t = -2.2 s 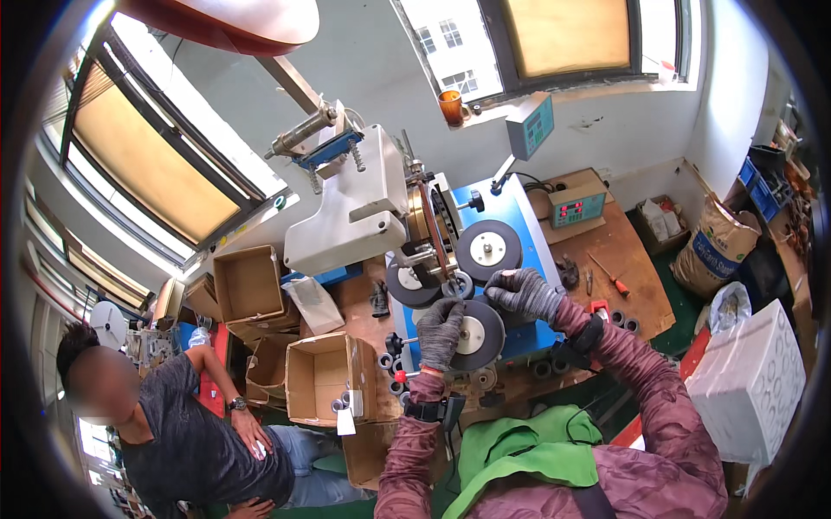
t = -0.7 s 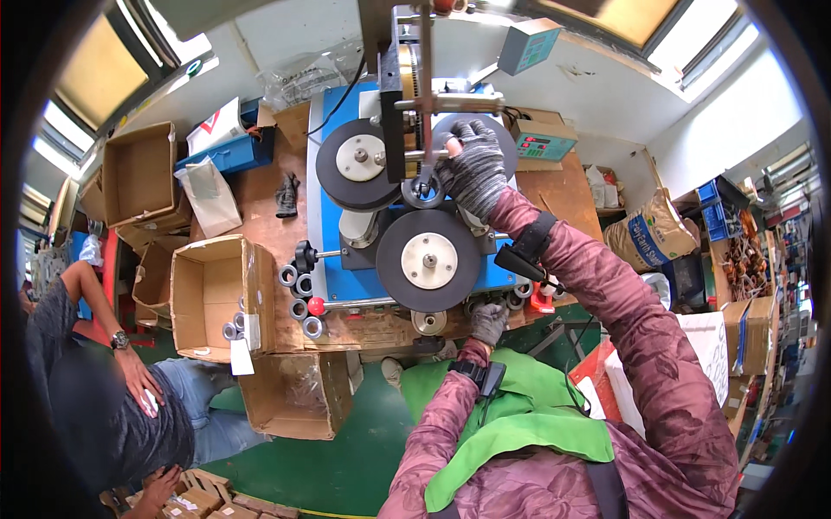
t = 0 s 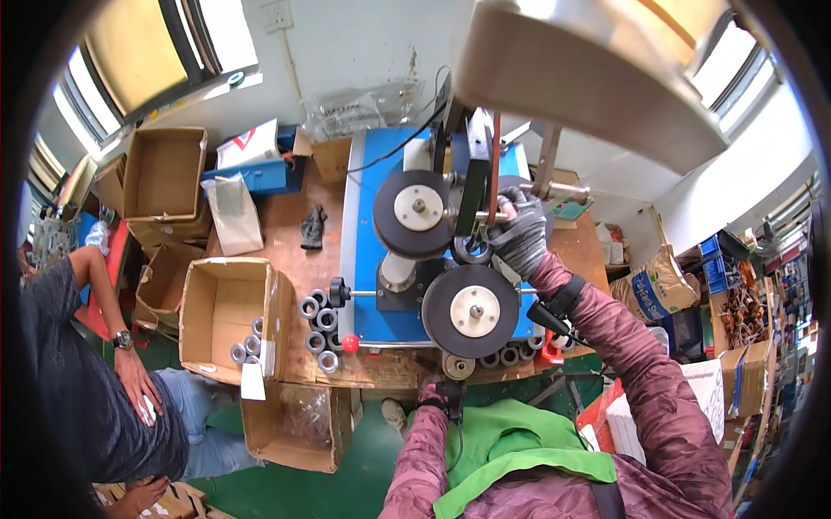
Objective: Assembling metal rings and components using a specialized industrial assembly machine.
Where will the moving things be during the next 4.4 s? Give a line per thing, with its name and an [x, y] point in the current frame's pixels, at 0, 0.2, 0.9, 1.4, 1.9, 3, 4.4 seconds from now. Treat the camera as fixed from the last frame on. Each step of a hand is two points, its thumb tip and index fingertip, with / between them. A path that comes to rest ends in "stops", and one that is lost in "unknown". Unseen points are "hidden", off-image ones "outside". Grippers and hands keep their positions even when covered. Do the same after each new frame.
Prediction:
left hand: [446, 386]/[445, 383] [418, 393]/[415, 393] [329, 440]/[335, 440] [326, 438]/[330, 438] [331, 444]/[337, 444] [338, 441]/[341, 442] [395, 440]/[402, 427]
right hand: [497, 223]/[500, 203] [476, 226]/[478, 201] [461, 242]/[463, 212] [460, 235]/[460, 214] [461, 233]/[461, 214] [464, 230]/[468, 214] [470, 396]/[456, 389]

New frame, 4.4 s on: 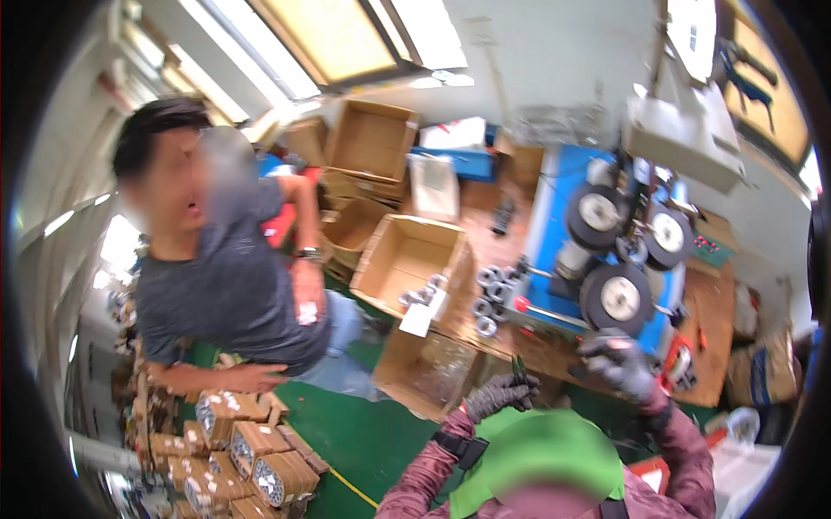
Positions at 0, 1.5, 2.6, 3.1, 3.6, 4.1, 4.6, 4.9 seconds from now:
tape-wrapped silver ring: hidden [489, 370] [494, 375] [464, 372] [310, 418] [391, 381] [418, 398] [418, 395]
small dark snips: [519, 374] [522, 375] [531, 345] [507, 355] [528, 354] [508, 370] [434, 393] [455, 374]
left hand: [526, 391]/[535, 385] [491, 375]/[489, 355] [489, 380]/[485, 361] [458, 377]/[466, 367] [297, 415]/[301, 408] [384, 378]/[389, 377] [413, 396]/[415, 395] [414, 395]/[417, 393]
right hand: [604, 359]/[596, 351] [514, 379]/[499, 389] [516, 350]/[504, 355] [495, 360]/[486, 359] [520, 356]/[513, 359] [512, 364]/[506, 378] [435, 387]/[437, 401] [450, 371]/[450, 386]

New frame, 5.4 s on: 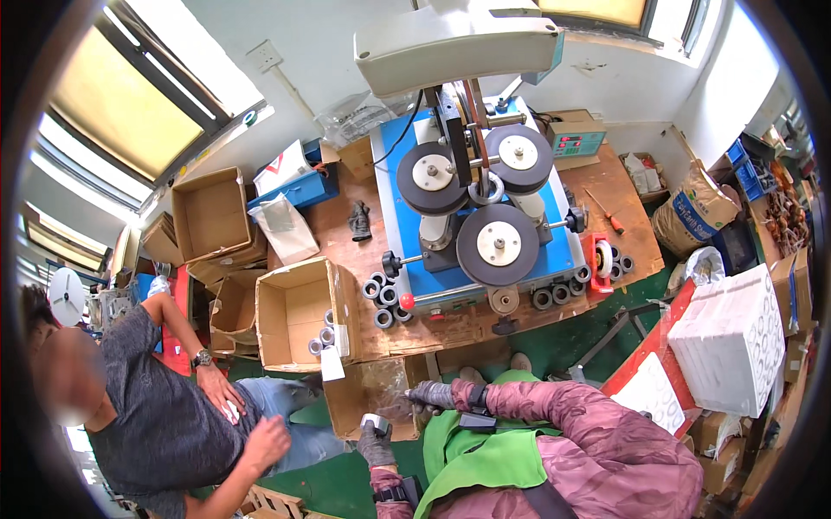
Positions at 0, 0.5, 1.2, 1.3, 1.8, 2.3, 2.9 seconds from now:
tape-wrapped silver ring: [375, 426] [373, 433] [377, 432] [375, 433] [377, 430] [379, 430] [392, 422]
small dark snips: [408, 396] [406, 413] [357, 430] [359, 419] [371, 421] [380, 402] [513, 321]
left hand: [366, 423]/[367, 421] [366, 430]/[365, 428] [371, 434]/[373, 430] [371, 433]/[373, 430] [371, 429]/[374, 428] [374, 430]/[374, 428] [383, 420]/[382, 419]
right hand: [405, 393]/[415, 407] [399, 403]/[408, 418] [382, 414]/[392, 424] [385, 404]/[395, 414] [384, 414]/[389, 425] [392, 399]/[401, 410] [509, 323]/[514, 313]

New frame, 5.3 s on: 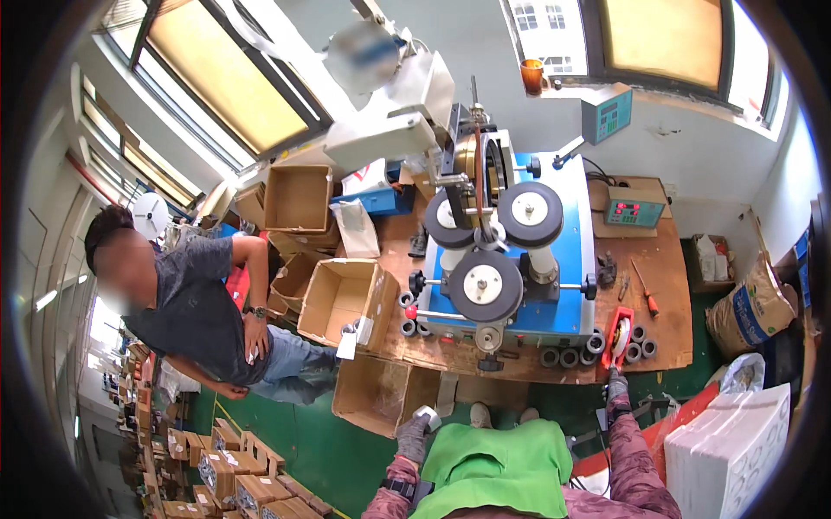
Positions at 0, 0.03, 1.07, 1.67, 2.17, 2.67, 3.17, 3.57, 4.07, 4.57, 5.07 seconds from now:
tape-wrapped silver ring: [427, 419] [428, 421] [438, 407] [459, 394] [419, 386] [433, 379] [445, 381] [448, 384] [470, 377] [473, 368] [467, 369]
left hand: [425, 419]/[426, 413] [426, 419]/[428, 414] [432, 411]/[433, 406] [460, 402]/[464, 390] [418, 391]/[428, 381] [435, 389]/[445, 379] [441, 391]/[450, 381] [443, 389]/[451, 382] [446, 389]/[454, 370] [460, 387]/[457, 380] [466, 392]/[462, 360]
right hand: [613, 366]/[608, 379] [612, 365]/[608, 380] [607, 400]/[612, 399] [477, 409]/[484, 403] [460, 389]/[463, 385] [438, 401]/[439, 396] [461, 394]/[476, 382] [467, 389]/[475, 363] [455, 376]/[462, 360] [474, 371]/[484, 355] [468, 377]/[469, 361]

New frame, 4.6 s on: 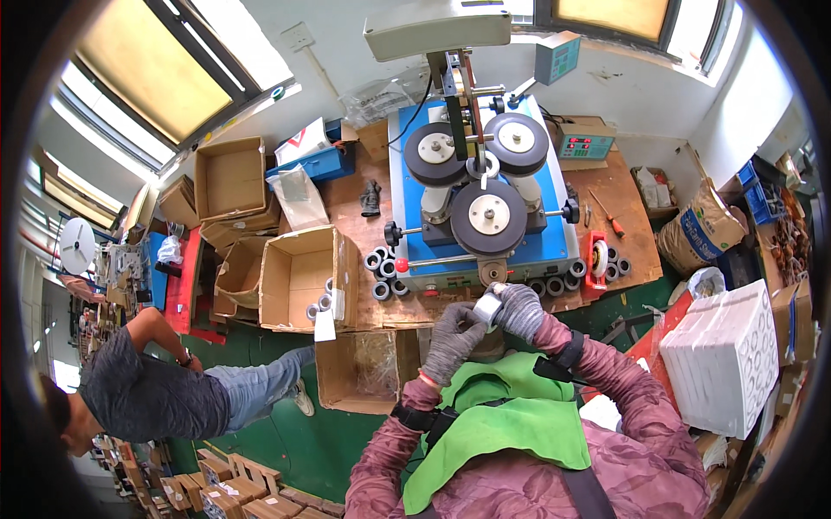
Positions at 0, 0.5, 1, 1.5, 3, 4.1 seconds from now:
tape-wrapped silver ring: [488, 309] [482, 311] [428, 352] [456, 356] [467, 332] [424, 368]
left hand: [487, 330]/[480, 325] [489, 336]/[473, 304] [427, 364]/[417, 351] [456, 370]/[445, 361] [466, 349]/[455, 328] [442, 370]/[431, 355]
right hand: [486, 314]/[490, 295] [483, 321]/[478, 305] [596, 288]/[602, 285] [592, 289]/[599, 287] [533, 325]/[537, 310] [439, 363]/[418, 352]

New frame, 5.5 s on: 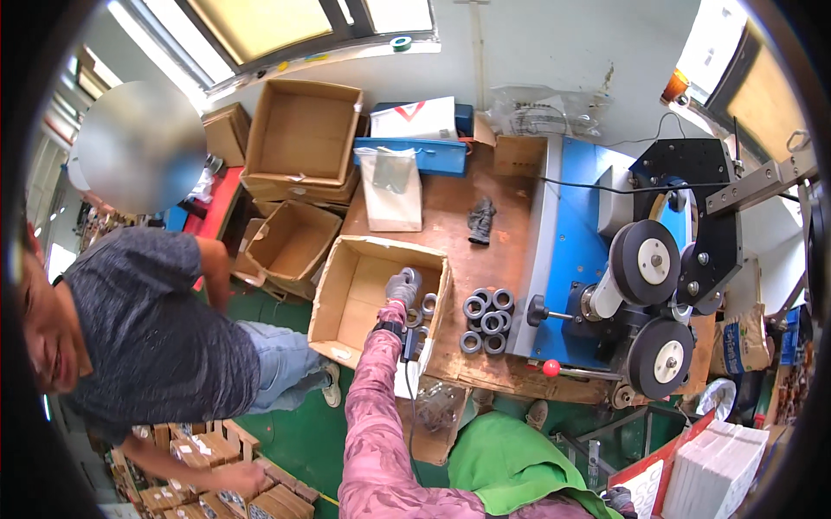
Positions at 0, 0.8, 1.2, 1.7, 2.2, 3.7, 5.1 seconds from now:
tape-wrapped silver ring: [409, 278] [432, 295] hidden hidden hidden hidden hidden
left hand: [413, 283]/[407, 280] [409, 334]/[416, 330] [458, 431]/[469, 432] [464, 419]/[473, 416] [495, 431]/[508, 419] [498, 432]/[506, 431] [497, 435]/[504, 435]
right hand: [607, 490]/[606, 493] [622, 430]/[622, 432] [622, 411]/[621, 408] [616, 435]/[614, 426] [600, 440]/[600, 431] [574, 454]/[571, 451] [564, 456]/[560, 451]

